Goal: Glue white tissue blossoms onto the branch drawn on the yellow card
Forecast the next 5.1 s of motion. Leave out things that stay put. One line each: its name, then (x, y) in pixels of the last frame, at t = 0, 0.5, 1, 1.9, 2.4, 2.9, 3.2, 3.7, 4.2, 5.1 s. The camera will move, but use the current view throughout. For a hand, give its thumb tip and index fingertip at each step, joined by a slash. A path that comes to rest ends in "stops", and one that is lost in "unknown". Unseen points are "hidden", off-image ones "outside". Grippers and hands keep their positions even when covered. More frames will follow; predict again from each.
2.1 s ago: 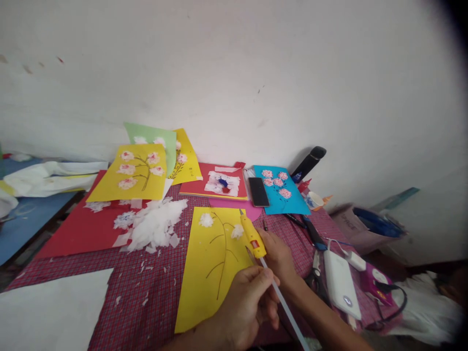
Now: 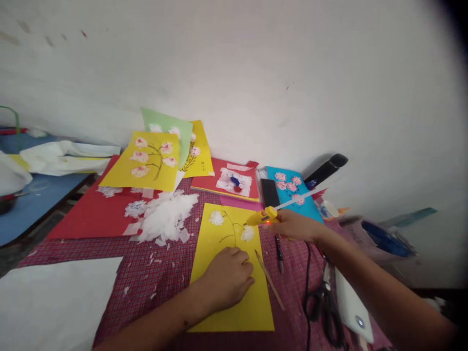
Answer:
yellow hot glue gun: (265, 216) (259, 218) (260, 218) (260, 219) (260, 221) (264, 218) (273, 220) (285, 230) (278, 232) (294, 242)
thin wooden brush: (269, 279) (269, 279) (269, 279) (269, 279) (269, 279) (269, 279) (269, 279) (269, 279) (269, 279) (266, 267)
left hand: (253, 280)/(247, 276) (249, 282)/(244, 276) (248, 282)/(243, 276) (248, 281)/(243, 276) (247, 281)/(242, 276) (247, 281)/(242, 276) (248, 282)/(243, 276) (247, 283)/(242, 278) (249, 284)/(243, 278) (188, 237)/(184, 242)
right hand: (265, 228)/(263, 229) (261, 226)/(259, 225) (261, 230)/(258, 230) (261, 231)/(259, 233) (262, 231)/(265, 235) (265, 230)/(259, 228) (272, 230)/(276, 235) (285, 230)/(281, 237) (279, 232)/(280, 240) (269, 272)/(270, 277)

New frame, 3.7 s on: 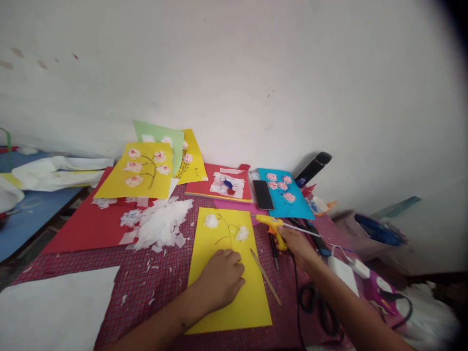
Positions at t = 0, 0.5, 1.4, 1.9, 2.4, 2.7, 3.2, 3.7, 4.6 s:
thin wooden brush: (266, 276) (266, 276) (262, 265) (263, 265) (261, 258) (257, 257) (250, 223) (244, 207) (236, 203)
small white tissue piece: hidden hidden hidden (203, 245) (226, 243) (230, 245) (235, 234) (236, 223) (238, 228)
left hand: (244, 281)/(239, 277) (245, 282)/(239, 277) (184, 241)/(180, 246) (203, 244)/(202, 248) (230, 246)/(225, 246) (235, 248)/(232, 248) (236, 239)/(236, 239) (237, 224)/(235, 227) (233, 227)/(236, 229)
right hand: (277, 227)/(274, 234) (273, 230)/(274, 238) (265, 269)/(267, 274) (264, 264)/(261, 267) (257, 262)/(252, 256) (256, 261)/(250, 256) (247, 224)/(245, 231) (239, 205)/(241, 212) (235, 209)/(237, 215)

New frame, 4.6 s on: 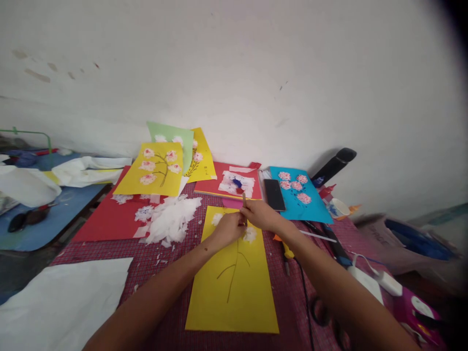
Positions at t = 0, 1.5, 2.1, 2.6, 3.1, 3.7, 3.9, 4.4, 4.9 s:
thin wooden brush: (244, 203) (251, 209) (223, 229) (216, 239) (222, 246) (228, 238) (233, 227) (243, 209) (240, 210)
small white tissue piece: hidden hidden hidden (170, 239) (193, 245) (205, 242) (217, 235) (235, 225) (242, 228)
left hand: (241, 227)/(244, 230) (242, 229)/(246, 232) (178, 239)/(180, 239) (176, 235)/(177, 239) (195, 240)/(193, 240) (208, 245)/(207, 236) (220, 239)/(218, 230) (234, 227)/(237, 224) (237, 229)/(241, 229)
right hand: (242, 209)/(245, 216) (248, 209)/(253, 218) (215, 232)/(210, 233) (212, 240)/(207, 241) (216, 248)/(212, 247) (227, 236)/(224, 241) (234, 224)/(231, 226) (241, 207)/(242, 213) (241, 213)/(243, 219)

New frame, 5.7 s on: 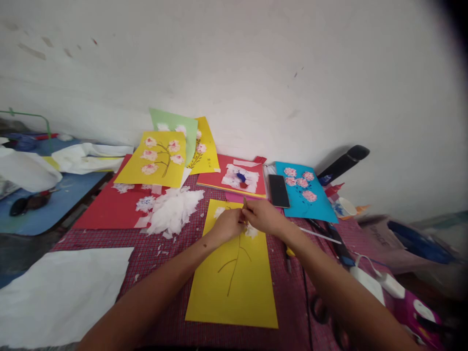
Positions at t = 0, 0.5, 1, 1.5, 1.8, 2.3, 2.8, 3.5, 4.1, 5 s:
thin wooden brush: (244, 207) (241, 210) (243, 210) (244, 208) (246, 208) (249, 210) (254, 211) (307, 264) (294, 288) (267, 283)
left hand: (241, 224)/(244, 225) (241, 222)/(243, 224) (240, 223)/(244, 224) (242, 225)/(244, 229) (243, 225)/(244, 228) (244, 226)/(244, 230) (243, 227)/(246, 229) (242, 228)/(251, 227) (235, 231)/(241, 230) (186, 225)/(185, 225)
right hand: (246, 211)/(247, 218) (244, 215)/(245, 220) (245, 215)/(247, 222) (246, 214)/(249, 222) (248, 213)/(249, 221) (253, 215)/(249, 219) (257, 213)/(253, 214) (300, 266)/(296, 258) (290, 292)/(285, 286) (267, 291)/(265, 283)

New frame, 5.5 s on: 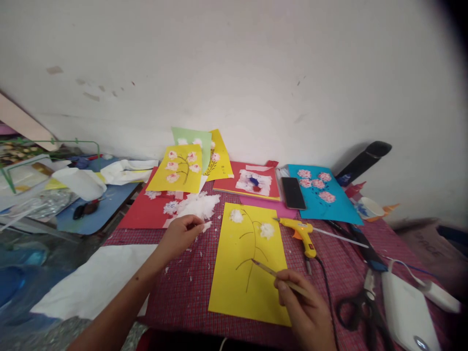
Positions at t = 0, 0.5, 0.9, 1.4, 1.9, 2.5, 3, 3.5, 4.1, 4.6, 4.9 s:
thin wooden brush: (282, 278) (236, 250) (233, 247) (224, 239) (227, 253) (241, 266) (264, 258) (268, 263) (290, 273) (269, 215) (263, 211)
small white tissue piece: (206, 225) (205, 231) (202, 232) (209, 234) (216, 233) (226, 245) (236, 246) (243, 257) (260, 265) (260, 226) (260, 225)
left hand: (203, 225)/(202, 229) (202, 228)/(202, 228) (202, 228)/(200, 230) (207, 230)/(204, 230) (192, 228)/(196, 226) (224, 244)/(224, 245) (235, 243)/(236, 244) (243, 257)/(244, 256) (259, 265)/(259, 270) (255, 229)/(259, 231) (256, 227)/(256, 231)
right hand: (281, 285)/(276, 280) (235, 253)/(229, 252) (231, 248)/(228, 249) (213, 237)/(217, 244) (219, 234)/(225, 239) (230, 246)/(235, 254) (279, 261)/(266, 255) (283, 263)/(270, 259) (295, 273)/(286, 271) (266, 214)/(268, 220) (258, 211)/(263, 218)

